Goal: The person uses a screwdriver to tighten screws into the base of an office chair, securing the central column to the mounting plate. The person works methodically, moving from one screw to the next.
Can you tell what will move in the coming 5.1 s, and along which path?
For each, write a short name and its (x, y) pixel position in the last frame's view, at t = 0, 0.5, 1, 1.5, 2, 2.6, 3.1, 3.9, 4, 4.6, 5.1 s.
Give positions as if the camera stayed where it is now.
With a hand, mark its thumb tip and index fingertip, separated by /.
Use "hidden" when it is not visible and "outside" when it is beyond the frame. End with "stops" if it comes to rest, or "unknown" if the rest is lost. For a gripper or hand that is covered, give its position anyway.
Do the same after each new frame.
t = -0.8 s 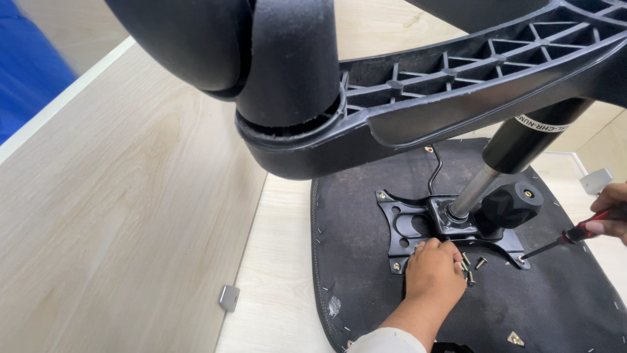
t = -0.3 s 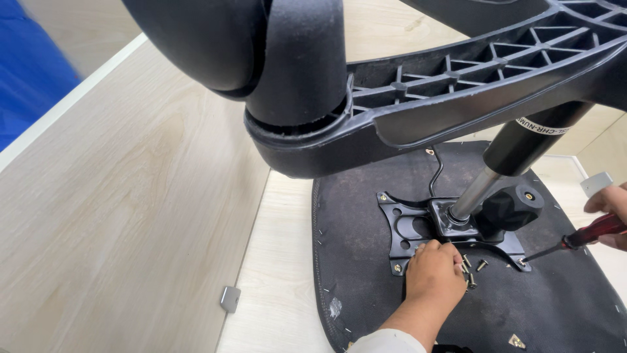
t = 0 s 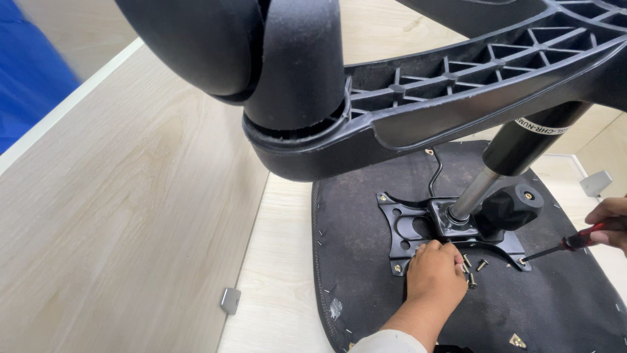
right hand: (586, 230)/(587, 227) (591, 242)/(587, 225) (579, 208)/(596, 219) (578, 230)/(574, 211) (569, 216)/(590, 221) (572, 223)/(585, 221) (580, 234)/(582, 217) (587, 234)/(587, 217) (589, 231)/(587, 219) (580, 235)/(580, 215) (577, 213)/(581, 212)

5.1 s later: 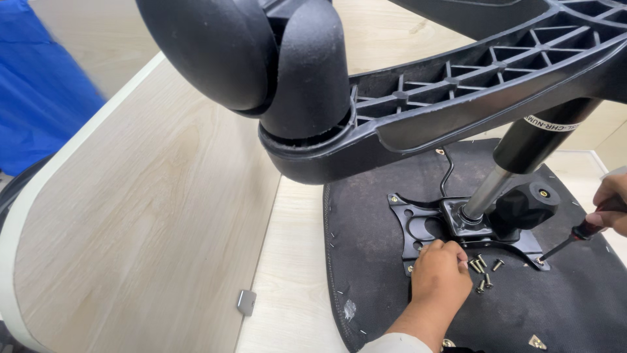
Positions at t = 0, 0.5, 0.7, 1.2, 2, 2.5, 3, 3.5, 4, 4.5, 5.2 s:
red and black screwdriver: (582, 231) (577, 239) (580, 235) (582, 228) (578, 232) (579, 229) (582, 228) (584, 227) (586, 241) (469, 238) (448, 248)
left hand: (464, 266)/(462, 263) (463, 267)/(461, 265) (463, 267)/(461, 264) (463, 265)/(462, 261) (462, 264)/(461, 260) (463, 266)/(461, 264) (465, 266)/(463, 265) (464, 265)/(462, 264) (473, 264)/(468, 255) (464, 251)/(457, 246) (440, 257)/(434, 260)
right hand: (589, 206)/(593, 205) (567, 215)/(592, 221) (585, 233)/(593, 210) (592, 220)/(598, 209) (582, 227)/(590, 206) (586, 213)/(596, 207) (572, 195)/(597, 207) (595, 207)/(601, 203) (583, 216)/(610, 226) (547, 230)/(544, 237) (538, 267)/(543, 258)

